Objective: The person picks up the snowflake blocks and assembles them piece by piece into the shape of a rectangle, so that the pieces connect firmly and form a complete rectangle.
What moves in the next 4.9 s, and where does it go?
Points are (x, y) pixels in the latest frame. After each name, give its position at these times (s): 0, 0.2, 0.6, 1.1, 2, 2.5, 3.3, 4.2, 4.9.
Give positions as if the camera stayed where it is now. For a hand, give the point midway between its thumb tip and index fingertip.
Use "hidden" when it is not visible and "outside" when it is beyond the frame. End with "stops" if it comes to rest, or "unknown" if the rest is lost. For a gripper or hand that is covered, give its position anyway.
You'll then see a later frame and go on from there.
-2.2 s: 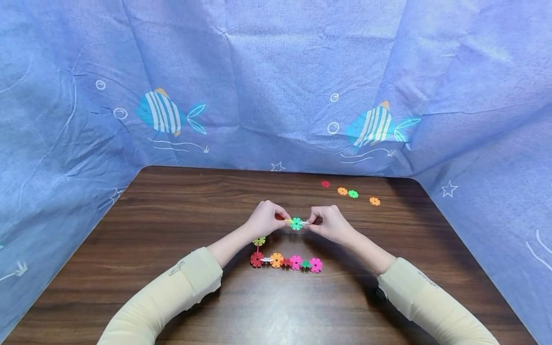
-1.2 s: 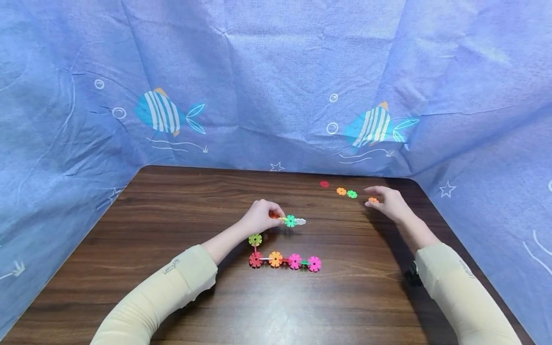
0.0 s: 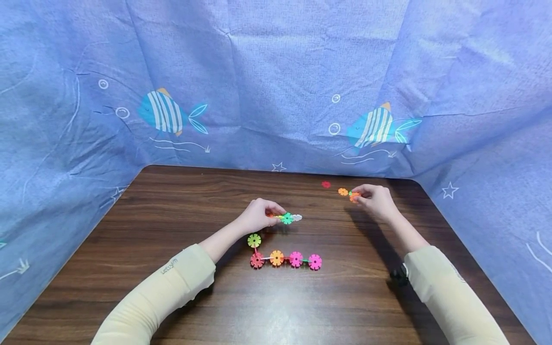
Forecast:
multicolored snowflake block chain: (274, 241) (275, 242) (276, 241) (277, 241) (275, 244) (273, 245) (273, 250) (282, 258) (281, 261)
orange snowflake block: (354, 197) (339, 198) (321, 207) (313, 217) (307, 219) (304, 222) (293, 215) (281, 216) (279, 219)
left hand: (282, 218) (283, 218) (286, 217) (288, 217) (296, 220) (295, 221) (285, 220) (274, 223) (272, 223)
right hand: (355, 196) (340, 197) (322, 206) (311, 215) (305, 217) (304, 220) (336, 202) (355, 194) (355, 201)

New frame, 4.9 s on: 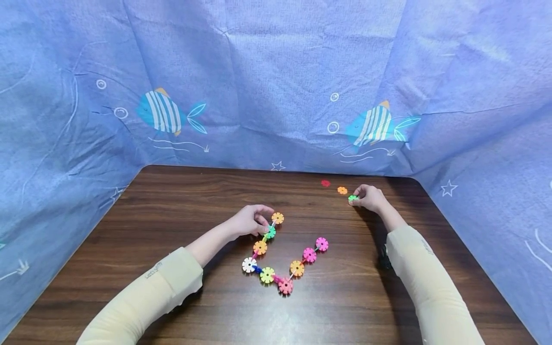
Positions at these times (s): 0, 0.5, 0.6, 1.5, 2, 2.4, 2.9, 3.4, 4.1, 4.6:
green snowflake block: (353, 199) (342, 195) (338, 195) (298, 213) (292, 217) stops
right hand: (355, 200) (344, 196) (339, 195) (299, 214) (295, 221) stops

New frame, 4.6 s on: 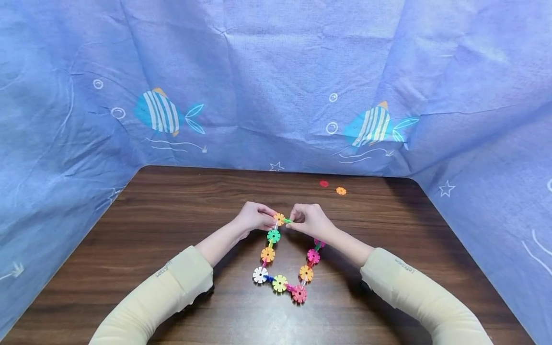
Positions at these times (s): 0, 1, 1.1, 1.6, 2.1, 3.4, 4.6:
orange snowflake block: (341, 191) (341, 191) (341, 191) (341, 191) (339, 193) (295, 215) (289, 220)
right hand: (291, 225) (342, 192) (344, 191) (343, 192) (345, 193) (298, 215) (294, 219)

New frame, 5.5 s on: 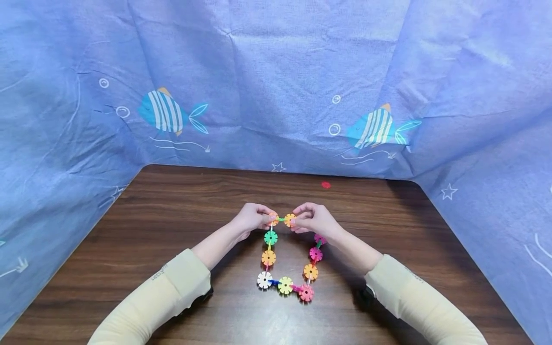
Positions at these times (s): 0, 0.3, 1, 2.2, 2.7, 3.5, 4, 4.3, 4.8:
red snowflake block: (326, 185) (326, 185) (326, 185) (327, 199) (329, 205) (312, 206) (300, 211) (297, 214) (297, 220)
right hand: (294, 219) (306, 210) (327, 190) (328, 201) (330, 207) (311, 207) (300, 215) (297, 217) (295, 223)

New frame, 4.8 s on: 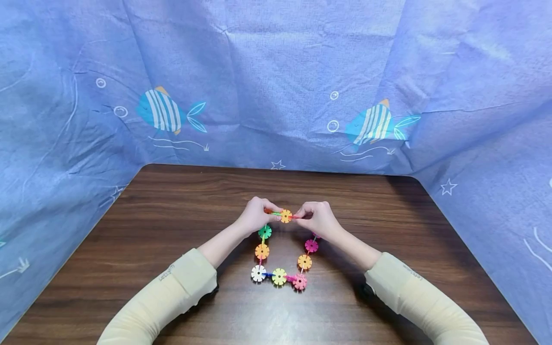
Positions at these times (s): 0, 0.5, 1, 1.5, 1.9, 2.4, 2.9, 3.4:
multicolored snowflake block chain: (284, 255) (284, 255) (283, 255) (282, 253) (282, 250) (282, 250) (282, 250) (281, 242)
right hand: (294, 221) (298, 220) (318, 230) (313, 226) (308, 221) (306, 222) (304, 223) (306, 213)

